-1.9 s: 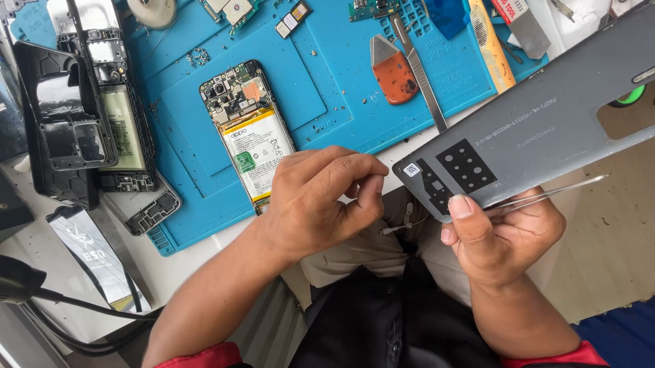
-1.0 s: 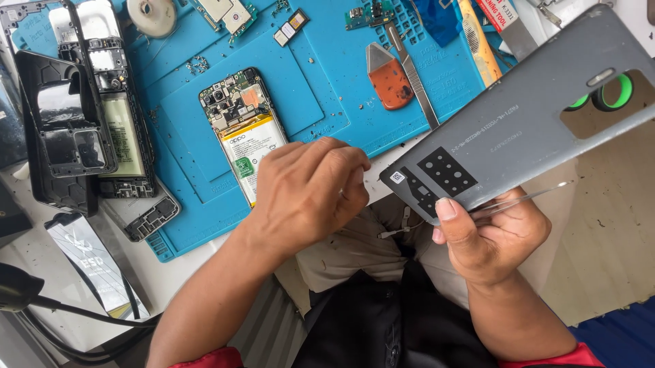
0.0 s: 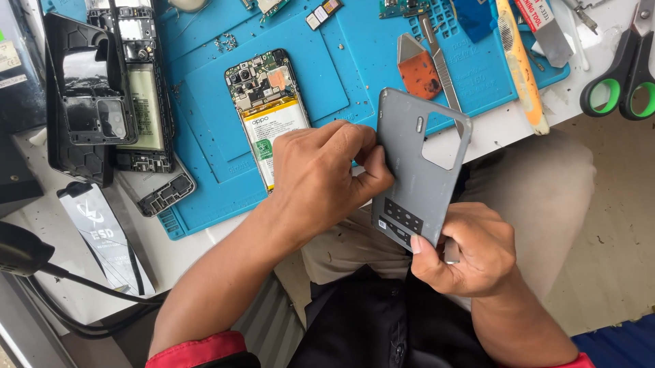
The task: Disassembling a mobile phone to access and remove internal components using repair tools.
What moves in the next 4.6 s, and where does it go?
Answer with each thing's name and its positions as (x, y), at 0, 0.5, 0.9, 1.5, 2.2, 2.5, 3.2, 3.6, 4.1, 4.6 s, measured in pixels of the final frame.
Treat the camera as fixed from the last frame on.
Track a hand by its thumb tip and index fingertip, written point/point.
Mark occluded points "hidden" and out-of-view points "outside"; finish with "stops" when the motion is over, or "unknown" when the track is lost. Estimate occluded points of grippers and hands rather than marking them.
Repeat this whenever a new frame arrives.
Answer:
gray phone back cover: (418, 169) (433, 164) (437, 160) (416, 171) (406, 183) (417, 176) (397, 188) (409, 183) (405, 187) (425, 184)
metal tweezers: (489, 232) (481, 237) (484, 232) (467, 256) (457, 259) (470, 252) (450, 268) (468, 257) (495, 250) (522, 243)
left hand: (366, 146)/(366, 150) (351, 137)/(349, 148) (378, 136)/(378, 128) (356, 143)/(353, 156) (352, 137)/(350, 135) (344, 141)/(353, 143) (337, 139)/(343, 142) (317, 128)/(322, 133) (349, 124)/(352, 123) (329, 123)/(345, 131)
right hand: (419, 232)/(443, 246) (438, 227)/(461, 240) (440, 223)/(462, 235) (428, 233)/(442, 234) (424, 238)/(441, 246) (433, 234)/(453, 243) (422, 242)/(453, 259) (432, 236)/(447, 243) (431, 238)/(456, 254) (466, 236)/(481, 230)

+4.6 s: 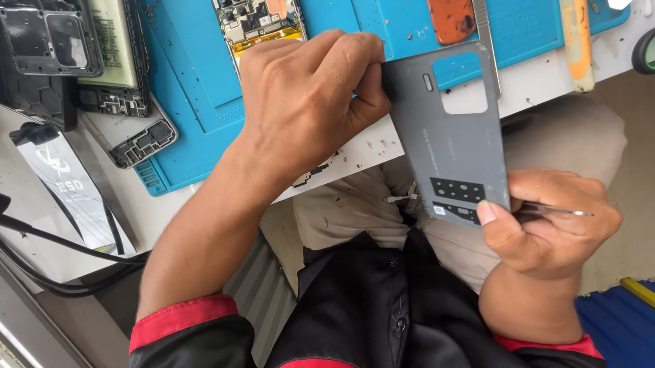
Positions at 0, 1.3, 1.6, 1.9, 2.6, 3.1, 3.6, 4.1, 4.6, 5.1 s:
gray phone back cover: (450, 138) (472, 141) (466, 148) (470, 162) (460, 192) (499, 205) (556, 157) (571, 152) (573, 157) (554, 181)
metal tweezers: (548, 211) (594, 192) (583, 191) (594, 186) (588, 170) outside (495, 227) (524, 220) (507, 227) (538, 179)
left hand: (345, 53)/(365, 64) (382, 84)/(385, 85) (365, 68)/(368, 87) (342, 66)/(361, 71) (387, 101)/(370, 124) (378, 120)/(382, 131) (391, 103)/(398, 121) (410, 110)/(394, 116) (402, 133)/(408, 130) (400, 117)/(410, 125)
right hand: (486, 201)/(500, 195) (523, 196)/(545, 211) (515, 197)/(525, 204) (529, 204)/(537, 211) (537, 192)/(515, 178) outside/(570, 153) (544, 194)/(583, 124) (576, 190)/(605, 133) (555, 196)/(569, 148) (475, 189)/(484, 222)

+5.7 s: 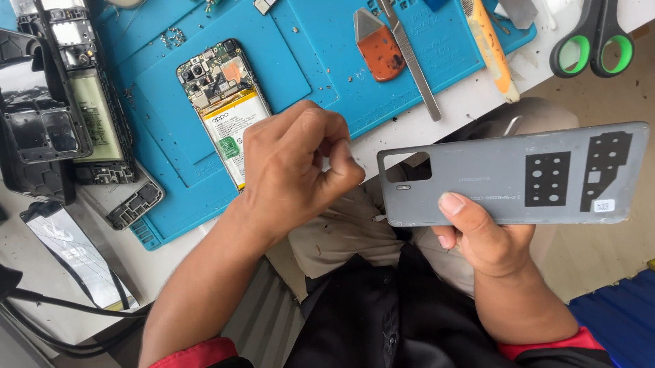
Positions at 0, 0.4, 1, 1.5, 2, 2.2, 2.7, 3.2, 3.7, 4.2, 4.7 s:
gray phone back cover: (507, 179) (513, 178) (497, 186) (504, 177) (500, 180) (489, 179) (494, 167) (514, 155) (460, 113) (442, 129) (436, 244)
metal tweezers: (510, 131) (520, 126) (503, 132) (510, 126) (502, 128) (488, 130) (507, 119) (471, 242) (558, 156) (583, 150) (617, 142)
left hand: (328, 143)/(336, 144) (367, 144)/(353, 152) (362, 140)/(357, 154) (332, 144)/(332, 163) (372, 143)/(372, 152) (364, 147)/(363, 160) (348, 151)/(356, 166) (413, 227)/(404, 168) (370, 161)/(352, 177) (365, 163)/(346, 185) (379, 199)/(331, 217)
right hand: (448, 198)/(458, 190) (454, 199)/(467, 192) (440, 198)/(467, 165) (446, 197)/(464, 182) (442, 198)/(451, 195) (435, 203)/(445, 219) (451, 196)/(460, 179) (480, 177)/(495, 148) (536, 160)/(519, 142) (543, 138)/(533, 141) (616, 145)/(575, 118)

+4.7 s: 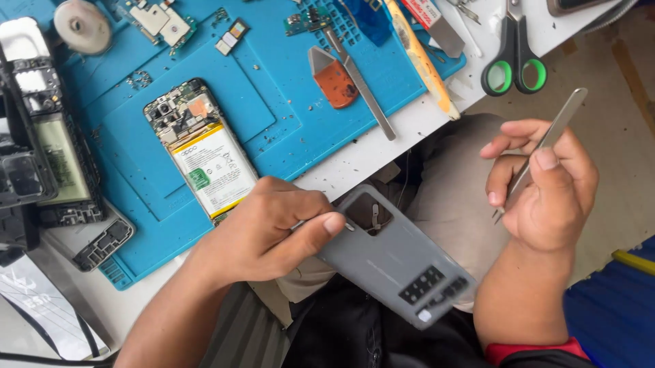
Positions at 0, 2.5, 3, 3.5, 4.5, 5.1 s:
gray phone back cover: (394, 256) hidden hidden (2, 183) (14, 180) (14, 180)
metal tweezers: (542, 151) (486, 196) (488, 196) (488, 194) (487, 189) (487, 187)
opened Oppo phone with exposed battery: (205, 151) (205, 151) (205, 151) (205, 151) (184, 160) (294, 175)
right hand: (541, 154)/(508, 133) (461, 198)/(457, 186) (462, 198)/(458, 186) (462, 195)/(462, 181) (463, 192)/(462, 178) (462, 189)/(461, 175)

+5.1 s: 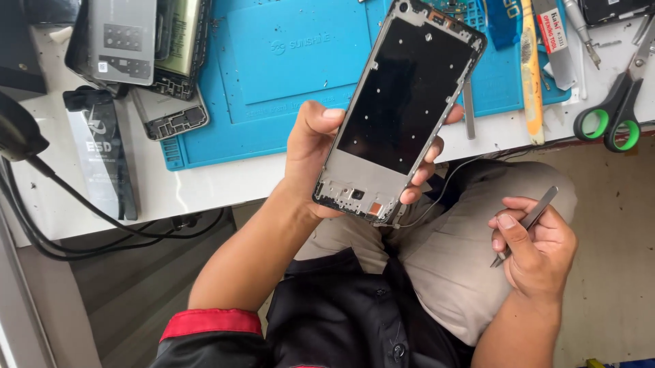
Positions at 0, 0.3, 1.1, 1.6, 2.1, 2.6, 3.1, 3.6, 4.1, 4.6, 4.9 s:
metal tweezers: (528, 222) (524, 222) (533, 215) (616, 212) (576, 206) (565, 202) (631, 203) (541, 242) (546, 226) (542, 221) (520, 227)
opened Oppo phone with exposed battery: (399, 114) (400, 117) (446, 192) (449, 216) (447, 220) (449, 223) (467, 220) (470, 201) (486, 202) (487, 204) (457, 185)
left hand: (340, 117)/(451, 105) (344, 124)/(451, 114) (399, 191)/(471, 204) (415, 214)/(484, 225) (419, 221)/(476, 230) (425, 224)/(463, 238) (448, 256)/(471, 190) (468, 238)/(450, 154) (467, 229)/(471, 175) (473, 239)/(480, 194) (443, 207)/(445, 167)
right hand: (504, 214)/(506, 203) (502, 214)/(503, 202) (497, 204)/(504, 201) (563, 181)/(583, 163) (514, 166)/(535, 168) (521, 168)/(556, 191) (590, 165)/(609, 187) (487, 224)/(507, 208) (513, 210)/(518, 187) (511, 208)/(515, 187) (478, 222)/(489, 187)

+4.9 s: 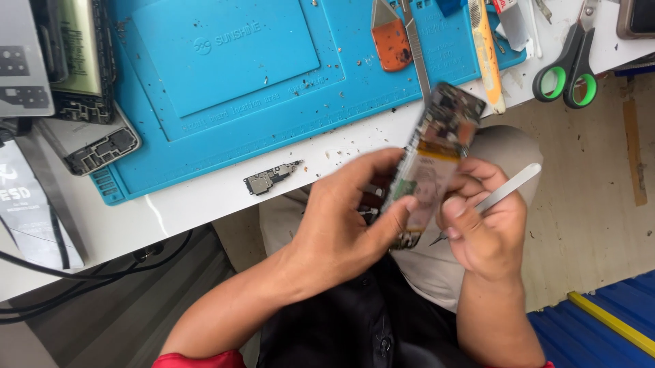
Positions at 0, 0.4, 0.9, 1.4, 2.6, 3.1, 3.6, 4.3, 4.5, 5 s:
metal tweezers: (493, 198) (423, 181) (341, 118) (346, 93) (520, 36) (520, 36) hidden hidden hidden hidden
opened Oppo phone with exposed battery: (425, 169) (361, 141) (293, 113) (290, 101) (291, 83) (282, 90) (287, 89) (275, 97) stops
silver screwdriver with red cap: outside outside outside outside outside hidden hidden (241, 62) (236, 61) (227, 57)
left hand: (411, 201)/(407, 156) (380, 187)/(343, 153) (260, 177)/(224, 88) (286, 149)/(274, 68) (296, 144)/(266, 46) (226, 150)/(212, 87) (239, 145)/(228, 88) (231, 147)/(219, 86) (229, 146)/(221, 91) (230, 145)/(220, 93)
right hand: (450, 203)/(458, 164) (361, 226)/(413, 132) (322, 158)/(323, 71) (311, 152)/(342, 46) outside outside unknown

